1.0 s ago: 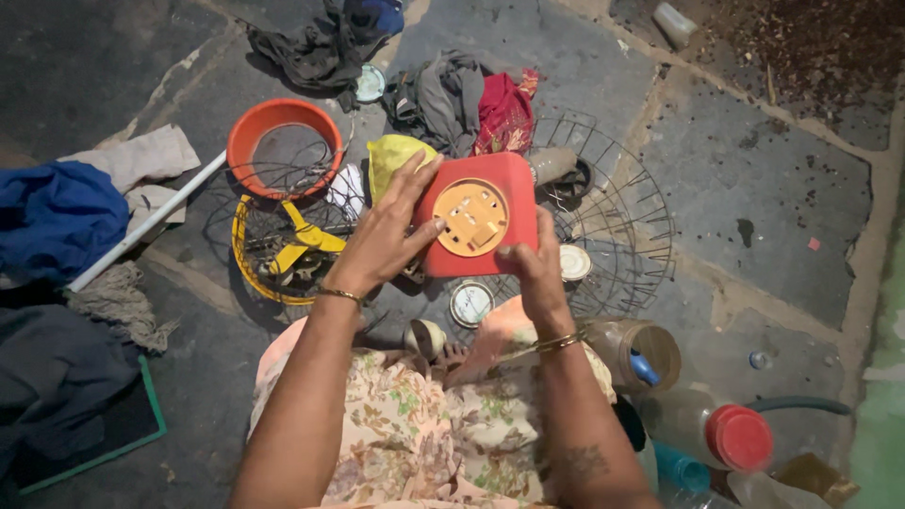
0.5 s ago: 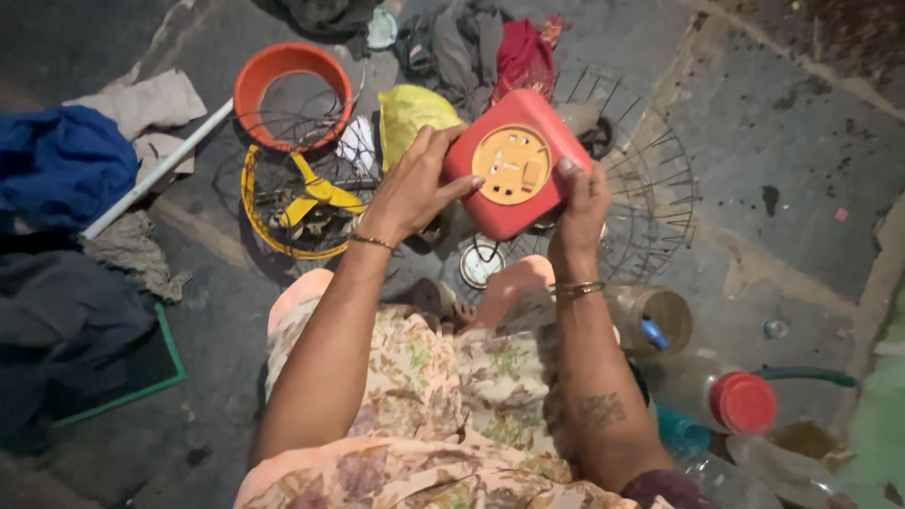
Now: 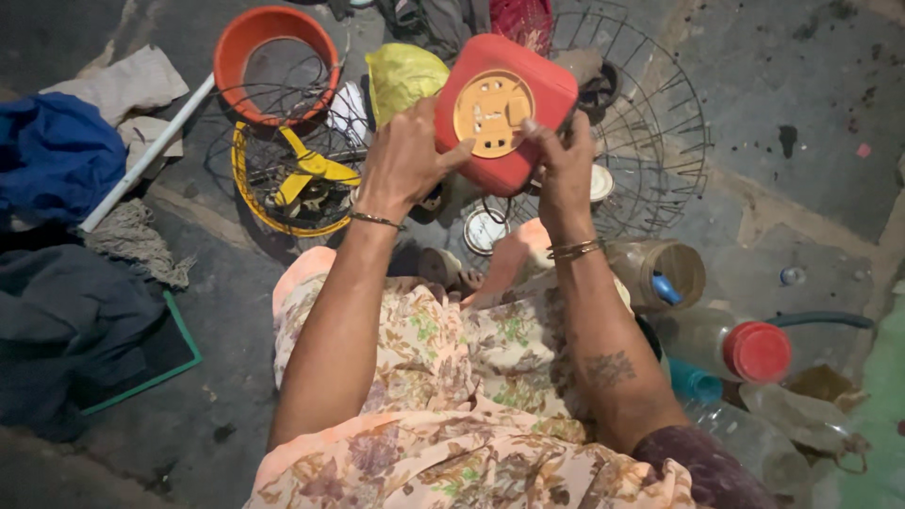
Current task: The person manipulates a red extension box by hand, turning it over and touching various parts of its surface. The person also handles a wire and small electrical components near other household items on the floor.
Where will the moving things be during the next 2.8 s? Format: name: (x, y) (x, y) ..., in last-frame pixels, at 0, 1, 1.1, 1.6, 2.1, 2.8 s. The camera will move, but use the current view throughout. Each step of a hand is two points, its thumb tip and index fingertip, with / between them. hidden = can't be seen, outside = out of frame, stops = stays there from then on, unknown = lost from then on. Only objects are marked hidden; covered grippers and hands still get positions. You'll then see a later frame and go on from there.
red extension box with orange socket face: (503, 113) (499, 128) (502, 127) (502, 125) (501, 122) (509, 88)
left hand: (473, 146)/(436, 99) (471, 168)/(436, 68) (472, 173)/(445, 62) (456, 142)/(454, 65) (460, 129)/(448, 100) (465, 105)/(440, 97)
right hand: (535, 125)/(546, 113) (521, 141)/(539, 99) (522, 142)/(541, 98) (536, 128)/(545, 94) (526, 136)/(544, 92) (523, 132)/(558, 105)

